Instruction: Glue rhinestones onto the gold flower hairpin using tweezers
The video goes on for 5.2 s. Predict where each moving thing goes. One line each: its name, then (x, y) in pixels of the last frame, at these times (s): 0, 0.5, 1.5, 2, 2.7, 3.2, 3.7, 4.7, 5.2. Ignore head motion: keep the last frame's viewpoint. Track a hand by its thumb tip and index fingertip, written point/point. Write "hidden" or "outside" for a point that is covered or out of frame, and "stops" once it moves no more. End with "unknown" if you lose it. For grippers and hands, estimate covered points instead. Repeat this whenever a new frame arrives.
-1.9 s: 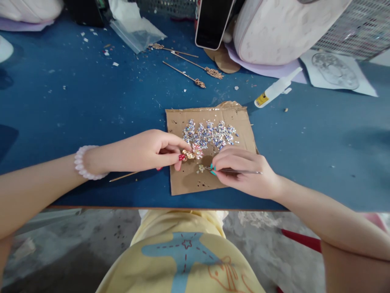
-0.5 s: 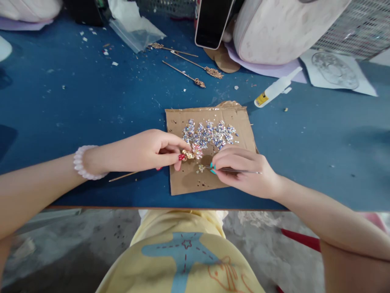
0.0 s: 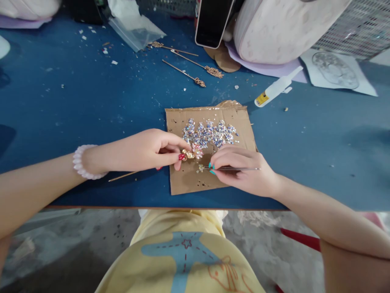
gold flower hairpin with pink stones: (188, 155) (188, 155) (188, 155) (189, 157) (183, 164) stops
metal tweezers: (233, 169) (232, 168) (232, 169) (239, 162) (208, 138) stops
left hand: (183, 157)/(194, 152) (183, 157)/(194, 151) (182, 157)/(195, 152) (183, 158)/(187, 154) (174, 164)/(170, 163) stops
right hand: (215, 166)/(216, 174) (214, 166)/(216, 174) (214, 166)/(218, 174) (215, 165)/(219, 171) (194, 160)/(197, 138) (195, 156)/(195, 137) (195, 158)/(195, 141) stops

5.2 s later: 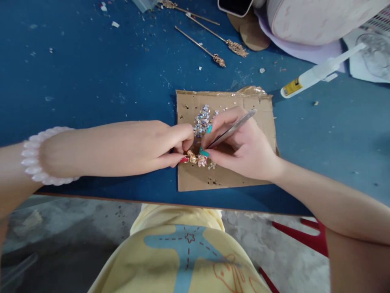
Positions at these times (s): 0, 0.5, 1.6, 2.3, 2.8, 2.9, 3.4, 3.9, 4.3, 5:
gold flower hairpin with pink stones: (192, 157) (192, 157) (192, 157) (192, 158) (192, 158) (192, 158) (195, 134) (192, 117) (186, 120) (184, 119)
metal tweezers: (227, 133) (228, 135) (229, 140) (229, 143) (230, 143) (230, 143) (272, 123) (252, 137) (246, 133) (243, 119)
left hand: (184, 158)/(176, 158) (183, 159)/(176, 158) (182, 158)/(177, 155) (183, 158)/(180, 156) (182, 160)/(178, 157) (183, 160)/(178, 156) (188, 136)/(183, 131) (192, 121)/(191, 117) (182, 124)/(187, 123) (177, 123)/(181, 121)
right hand: (206, 152)/(210, 134) (206, 153)/(211, 137) (204, 153)/(209, 149) (202, 154)/(204, 156) (201, 154)/(205, 156) (202, 154)/(207, 154) (229, 128)/(236, 124) (227, 135)/(224, 128) (228, 133)/(224, 130) (230, 117)/(220, 117)

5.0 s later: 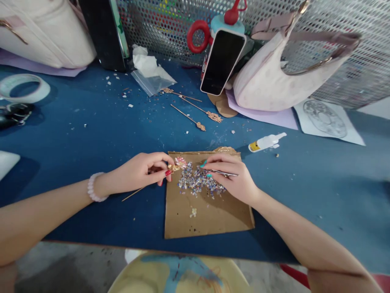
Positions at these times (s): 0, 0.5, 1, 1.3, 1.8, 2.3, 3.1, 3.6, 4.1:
right hand: (209, 169)/(201, 169) (207, 178)/(207, 182) (201, 168)/(200, 173) (202, 168)/(200, 173) (201, 170)/(200, 175) (202, 170)/(200, 174) (204, 171)/(202, 176) stops

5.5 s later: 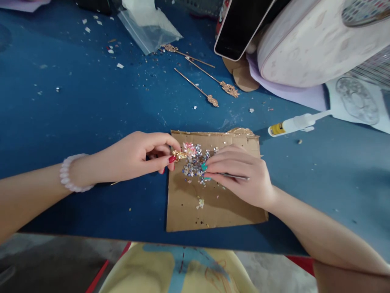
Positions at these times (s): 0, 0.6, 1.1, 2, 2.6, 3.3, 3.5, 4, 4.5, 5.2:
gold flower hairpin with pink stones: (179, 155) (179, 155) (178, 155) (178, 155) (177, 155) (176, 154) (175, 155) (175, 154) (167, 135) (165, 131)
metal tweezers: (227, 175) (229, 166) (240, 214) (235, 207) (257, 261) (233, 234) (258, 243) (276, 182) (254, 165) (250, 149)
brown cardboard sheet with rhinestones: (216, 181) (216, 181) (216, 181) (216, 181) (216, 181) (216, 181) (216, 181) (213, 182) (196, 166) (197, 166)
left hand: (173, 158)/(180, 153) (173, 158)/(180, 154) (171, 159)/(178, 151) (170, 157)/(178, 151) (167, 158)/(176, 151) (169, 158)/(174, 153) (170, 157)/(174, 152) (169, 155)/(174, 152) (161, 138)/(165, 133) (158, 134)/(163, 131)
right hand: (205, 173)/(206, 176) (209, 163)/(207, 170) (224, 223)/(228, 225) (219, 220)/(221, 215) (246, 289)/(249, 276) (219, 260)/(223, 248) (252, 273)/(252, 256) (268, 191)/(266, 192) (243, 173)/(242, 175) (236, 148)/(230, 151)

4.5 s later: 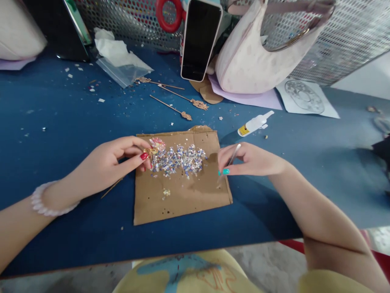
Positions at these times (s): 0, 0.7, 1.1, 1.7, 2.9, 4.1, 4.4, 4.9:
metal tweezers: (229, 164) (224, 151) stops
right hand: (221, 173)/(223, 175) (213, 153)/(209, 155) stops

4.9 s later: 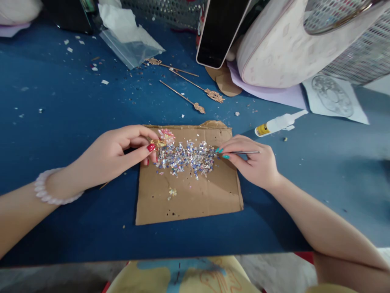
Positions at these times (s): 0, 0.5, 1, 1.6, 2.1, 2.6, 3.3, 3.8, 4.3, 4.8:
gold flower hairpin with pink stones: (158, 143) (159, 143) (161, 143) (162, 145) (163, 145) (162, 145) (162, 146) (164, 148) (163, 149) (161, 146)
metal tweezers: (237, 152) (238, 153) (232, 177) (209, 201) (221, 177) (218, 160) (223, 162) (227, 163) (224, 165) (222, 162)
left hand: (152, 142)/(158, 144) (153, 147)/(158, 143) (154, 147)/(158, 142) (154, 149)/(160, 144) (155, 150)/(161, 145) (153, 149)/(159, 144) (154, 150)/(161, 145) (156, 152)/(164, 146) (159, 155)/(164, 146) (156, 154)/(161, 145)
right hand: (225, 151)/(218, 155) (226, 151)/(220, 156) (216, 175)/(213, 183) (191, 203)/(191, 202) (205, 177)/(202, 179) (206, 156)/(199, 162) (210, 162)/(203, 166) (211, 163)/(206, 165) (211, 164)/(204, 166) (211, 162)/(202, 162)

